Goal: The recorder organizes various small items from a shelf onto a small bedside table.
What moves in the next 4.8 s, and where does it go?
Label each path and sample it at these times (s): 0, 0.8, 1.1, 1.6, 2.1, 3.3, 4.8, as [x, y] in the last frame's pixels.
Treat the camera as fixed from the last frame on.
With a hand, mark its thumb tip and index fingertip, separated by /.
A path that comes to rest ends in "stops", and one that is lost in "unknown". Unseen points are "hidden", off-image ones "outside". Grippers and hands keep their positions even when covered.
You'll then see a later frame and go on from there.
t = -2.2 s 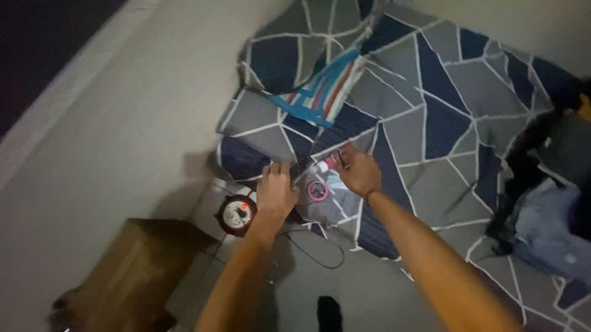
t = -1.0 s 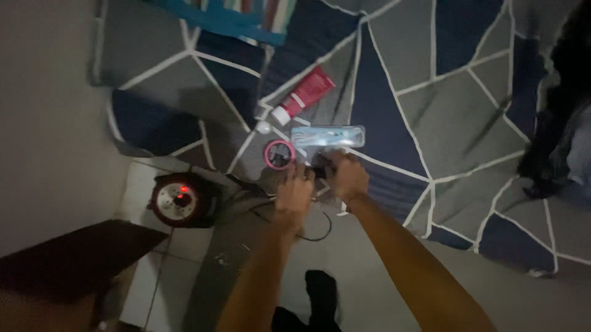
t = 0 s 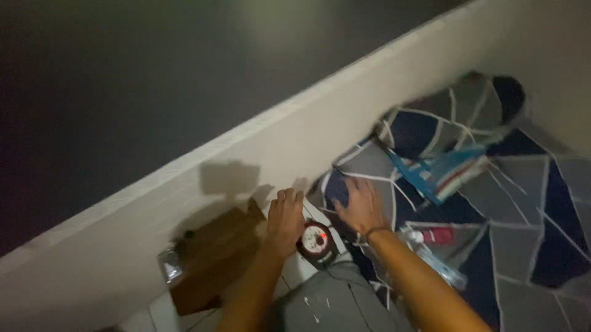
small bottle with dark cap: hidden [181, 235] [181, 235] [188, 233] [194, 232] [442, 239] [422, 264]
left hand: [297, 215]/[298, 198] [154, 255]/[142, 240] [157, 259]/[146, 246] [160, 276]/[150, 264] [173, 256]/[161, 242] [434, 242]/[438, 226] [348, 241]/[349, 229]
right hand: [337, 204]/[346, 180] [211, 246]/[199, 209] [206, 241]/[192, 216] [192, 239]/[183, 227] [201, 238]/[196, 225] [440, 244]/[443, 229] [380, 239]/[387, 226]

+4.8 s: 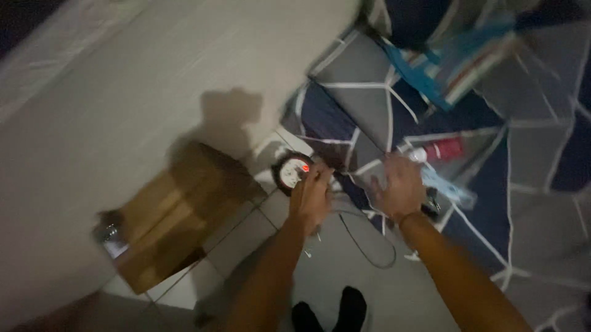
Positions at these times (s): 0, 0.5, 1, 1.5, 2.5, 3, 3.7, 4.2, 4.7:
small bottle with pale shiny cap: [95, 222] [95, 222] [95, 222] [91, 224] [149, 174] [368, 145] [446, 169] [428, 168] [438, 162]
left hand: [328, 187]/[328, 169] [141, 221]/[128, 197] [69, 278]/[43, 270] [100, 257]/[77, 254] [156, 189]/[149, 181] [324, 181]/[318, 183] [386, 190]/[381, 180] [374, 190]/[373, 179] [424, 188]/[431, 162]
right hand: [374, 178]/[383, 158] [171, 203]/[155, 149] [95, 261]/[72, 218] [77, 236]/[74, 220] [130, 190]/[131, 176] [360, 155]/[363, 145] [440, 171]/[439, 166] [424, 173]/[423, 164] [449, 181]/[467, 160]

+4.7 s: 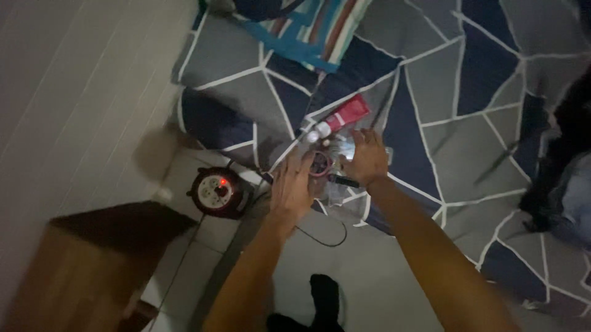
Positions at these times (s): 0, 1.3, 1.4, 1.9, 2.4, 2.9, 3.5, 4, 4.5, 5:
clear plastic packet with label: outside outside outside outside outside outside outside outside [169, 192] [295, 160]
metal eyelash curler: outside outside outside outside outside outside outside outside [179, 186] [304, 159]
left hand: [314, 182]/[310, 151] [112, 285]/[86, 257] [62, 324]/[22, 307] outside outside outside outside outside [179, 215]/[175, 213] [293, 171]/[288, 171]
right hand: [343, 159]/[352, 130] [144, 260]/[138, 203] [97, 292]/[93, 236] outside outside outside outside outside [170, 204]/[179, 183] [306, 166]/[307, 160]

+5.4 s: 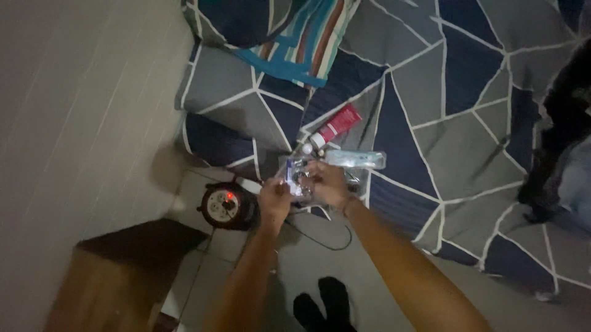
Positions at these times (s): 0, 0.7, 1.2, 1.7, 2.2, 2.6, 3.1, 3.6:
clear plastic packet with label: [294, 177] [276, 163] [278, 159] [260, 159] hidden hidden hidden hidden
metal eyelash curler: [303, 172] [283, 164] [282, 157] [273, 157] [276, 167] [276, 167] hidden hidden
left hand: [287, 185]/[284, 184] [279, 173]/[275, 165] [282, 178]/[281, 165] [264, 181]/[253, 168] [171, 220]/[160, 201] outside outside unknown
right hand: [300, 179]/[302, 170] [281, 166]/[282, 160] [278, 172]/[283, 156] [262, 179]/[268, 153] [146, 212]/[147, 183] outside unknown

